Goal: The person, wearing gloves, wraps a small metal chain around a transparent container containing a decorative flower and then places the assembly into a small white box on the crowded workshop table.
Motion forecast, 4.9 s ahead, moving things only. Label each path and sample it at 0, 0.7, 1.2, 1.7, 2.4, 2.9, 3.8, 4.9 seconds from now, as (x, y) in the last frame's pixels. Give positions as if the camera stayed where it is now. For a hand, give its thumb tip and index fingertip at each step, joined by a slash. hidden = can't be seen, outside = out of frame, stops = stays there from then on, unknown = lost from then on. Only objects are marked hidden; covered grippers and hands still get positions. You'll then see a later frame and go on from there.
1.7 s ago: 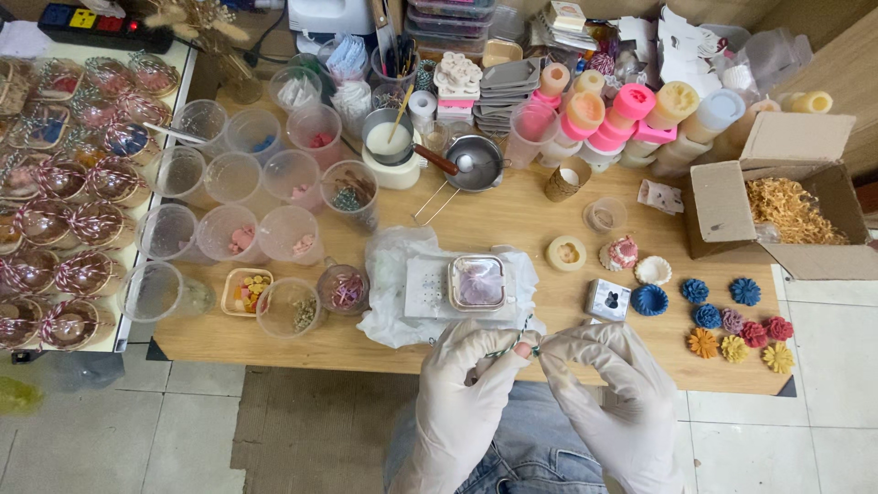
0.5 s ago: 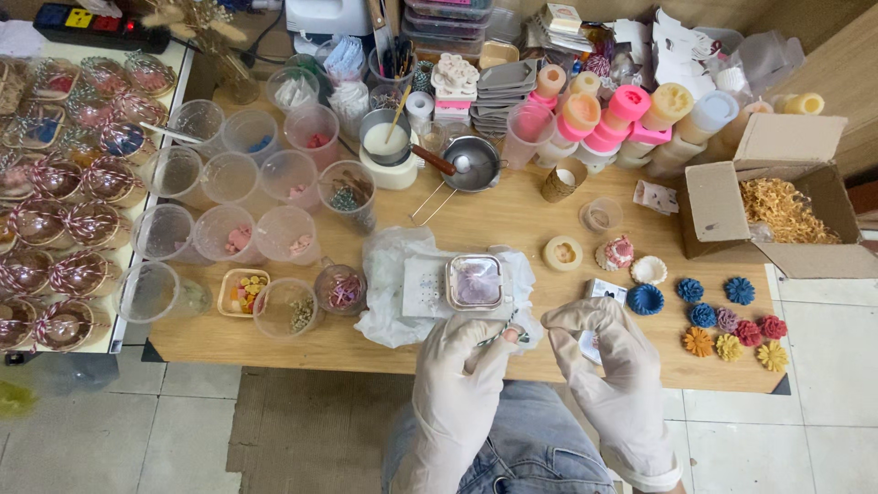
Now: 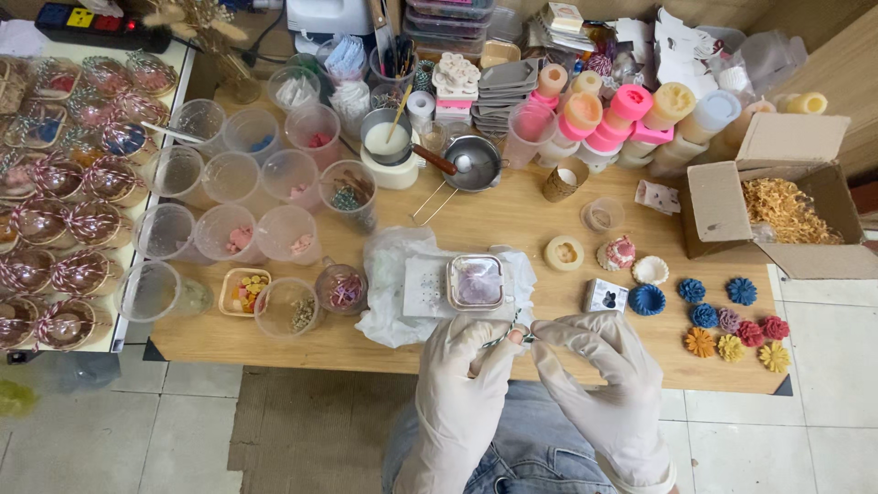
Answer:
green and white twine: (510, 333) (504, 331) (508, 333) (497, 326) (478, 325) (464, 339) (459, 365) (505, 393)
left hand: (520, 336)/(513, 335) (512, 338)/(504, 330) (517, 339)/(507, 334) (500, 331)/(502, 324) (482, 330)/(481, 317) (469, 343)/(471, 345) (468, 386)/(468, 380) (501, 408)/(489, 401)
right hand: (543, 347)/(546, 331) (555, 347)/(564, 318) (537, 345)/(545, 333) (539, 345)/(533, 312) (520, 343)/(519, 311) (506, 356)/(509, 346) (491, 367)/(492, 353) (527, 408)/(522, 384)

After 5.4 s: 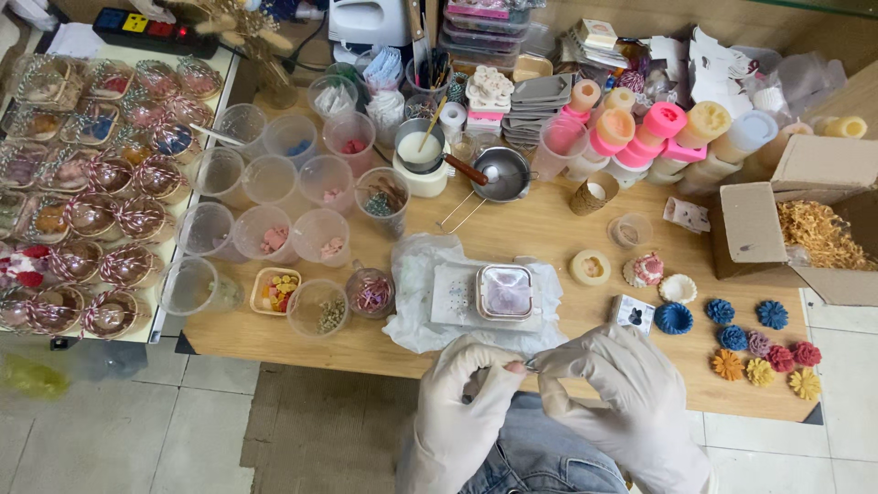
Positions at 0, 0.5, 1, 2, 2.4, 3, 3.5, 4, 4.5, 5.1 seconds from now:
green and white twine: (528, 365) (518, 354) (531, 354) (527, 345) (531, 347) (528, 356) (517, 341) (487, 331) (479, 343) (543, 322)
left hand: (523, 372)/(517, 375) (510, 360)/(502, 364) (523, 363)/(512, 370) (518, 349)/(513, 345) (521, 353)/(519, 346) (516, 352)/(513, 356) (483, 348)/(493, 349) (453, 306)/(434, 356) (450, 314)/(430, 359) (434, 392)/(439, 401)
right hand: (551, 378)/(562, 375) (526, 371)/(535, 354) (534, 366)/(551, 358) (537, 362)/(547, 339) (540, 366)/(550, 343) (541, 368)/(545, 348) (543, 357)/(547, 337) (521, 332)/(515, 327) (518, 345)/(510, 337) (657, 258)/(671, 251)

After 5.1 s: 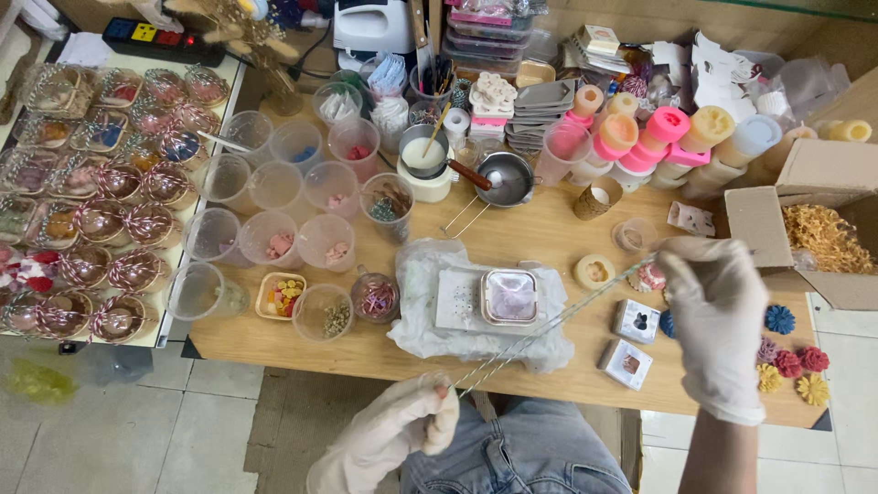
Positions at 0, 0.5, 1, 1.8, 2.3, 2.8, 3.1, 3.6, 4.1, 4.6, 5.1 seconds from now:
green and white twine: (549, 325) (523, 331) (532, 381) (510, 281) (507, 295) (512, 305) (504, 313) (471, 315) (474, 319) (476, 327) (488, 328)
clear-lidded square container with purple flower: (510, 298) (510, 298) (510, 298) (510, 298) (514, 292) (520, 299) (509, 299) (470, 303) (471, 306) (479, 311) (483, 300)
left hand: (440, 395)/(444, 404) (430, 348)/(451, 353) (522, 388)/(533, 409) (519, 302)/(505, 297) (512, 296)/(485, 280) (518, 306)/(483, 287) (500, 301)/(489, 285) (461, 304)/(459, 294) (462, 304)/(462, 295) (474, 309)/(463, 300) (473, 302)/(474, 289)
right hand: (663, 260)/(677, 254) (672, 322)/(678, 314) (556, 384)/(550, 394) (515, 256)/(514, 254) (513, 258)/(513, 258) (514, 263)/(511, 261) (503, 271)/(499, 270) (492, 333)/(494, 322) (505, 339)/(507, 325) (516, 339)/(516, 325) (504, 349)/(509, 338)

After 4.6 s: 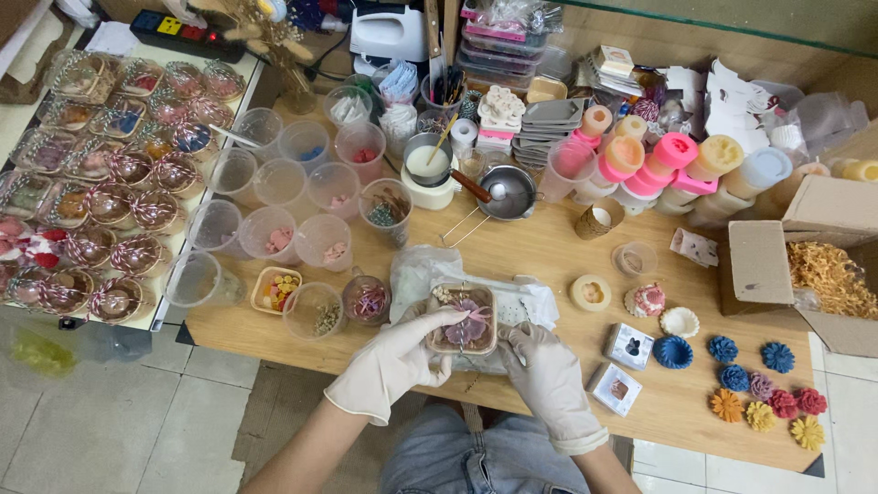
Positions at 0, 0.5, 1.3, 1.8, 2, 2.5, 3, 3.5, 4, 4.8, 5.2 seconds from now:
green and white twine: (464, 335) (475, 337) (476, 343) (492, 346) (491, 350) (489, 352) (483, 357) (493, 361) (489, 336) (486, 316) (488, 313)
clear-lidded square container with purple flower: (462, 318) (467, 308) (472, 302) (488, 323) (491, 332) (487, 344) (481, 350) (492, 359) (488, 336) (488, 320) (491, 318)
left hand: (461, 317)/(452, 307) (461, 309)/(464, 297) (471, 304)/(470, 290) (481, 321)/(481, 309) (484, 333)/(480, 314) (482, 342)/(480, 326) (481, 344)/(465, 319) (452, 317)/(459, 327) (474, 318)/(479, 308) (475, 308)/(468, 288) (452, 299)/(453, 287)
right hand: (504, 350)/(505, 336) (490, 359)/(496, 349) (482, 413)/(480, 373) (490, 373)/(490, 330) (493, 369)/(483, 347) (528, 347)/(496, 346) (499, 350)/(493, 350) (510, 357)/(496, 338) (506, 342)/(500, 342) (517, 352)/(530, 293) (492, 353)/(508, 288)

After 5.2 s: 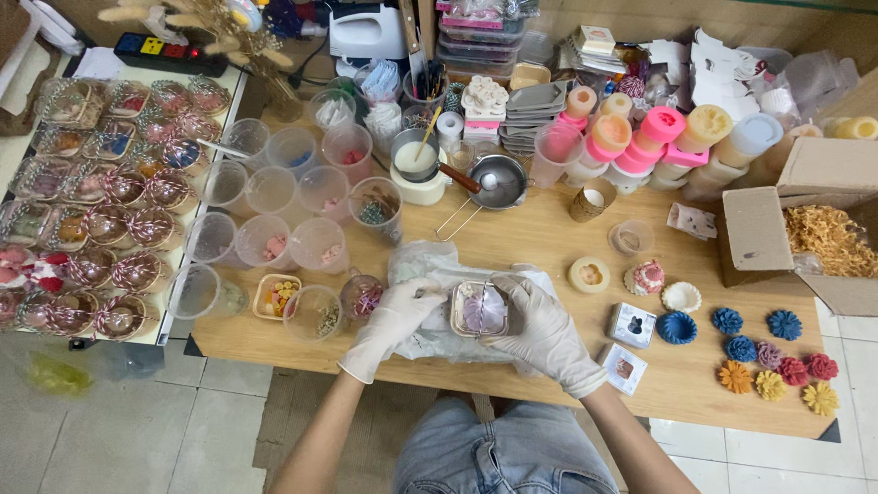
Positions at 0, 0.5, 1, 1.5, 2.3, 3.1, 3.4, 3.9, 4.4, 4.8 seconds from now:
green and white twine: (480, 305) (482, 304) (481, 301) (494, 286) (483, 284) (473, 287) (483, 284) (482, 300) (483, 295) (483, 304)
left hand: (442, 293)/(444, 281) (426, 284)/(429, 277) (442, 283)/(452, 277) (506, 305)/(508, 277) (491, 301)/(499, 291) (481, 299)/(487, 294) (479, 290)/(484, 280) (478, 302)/(478, 296) (464, 313)/(467, 304) (452, 334)/(443, 335)
right hand: (484, 343)/(495, 278) (490, 343)/(497, 274) (532, 317)/(518, 258) (518, 296)/(507, 254) (510, 289)/(503, 279) (516, 291)/(509, 258) (511, 294)/(513, 285) (516, 284)/(505, 258) (514, 298)/(513, 294) (540, 290)/(537, 290)

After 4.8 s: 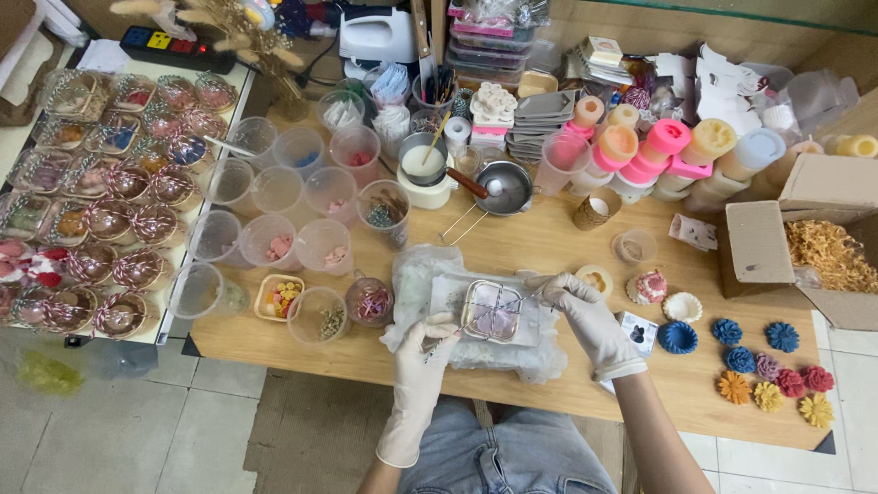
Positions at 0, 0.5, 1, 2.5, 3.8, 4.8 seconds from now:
green and white twine: (491, 310) (490, 310) (492, 310) (489, 304) (493, 288) (492, 297)
left hand: (460, 340)/(451, 340) (441, 326)/(438, 328) (446, 328)/(439, 329) (465, 319)/(459, 307) (487, 300)/(473, 291) (490, 307)/(493, 300)
right hand: (548, 298)/(545, 298) (545, 296)/(536, 292) (542, 301)/(535, 297) (517, 295)/(514, 285) (512, 296)/(511, 279) (501, 306)/(492, 297)

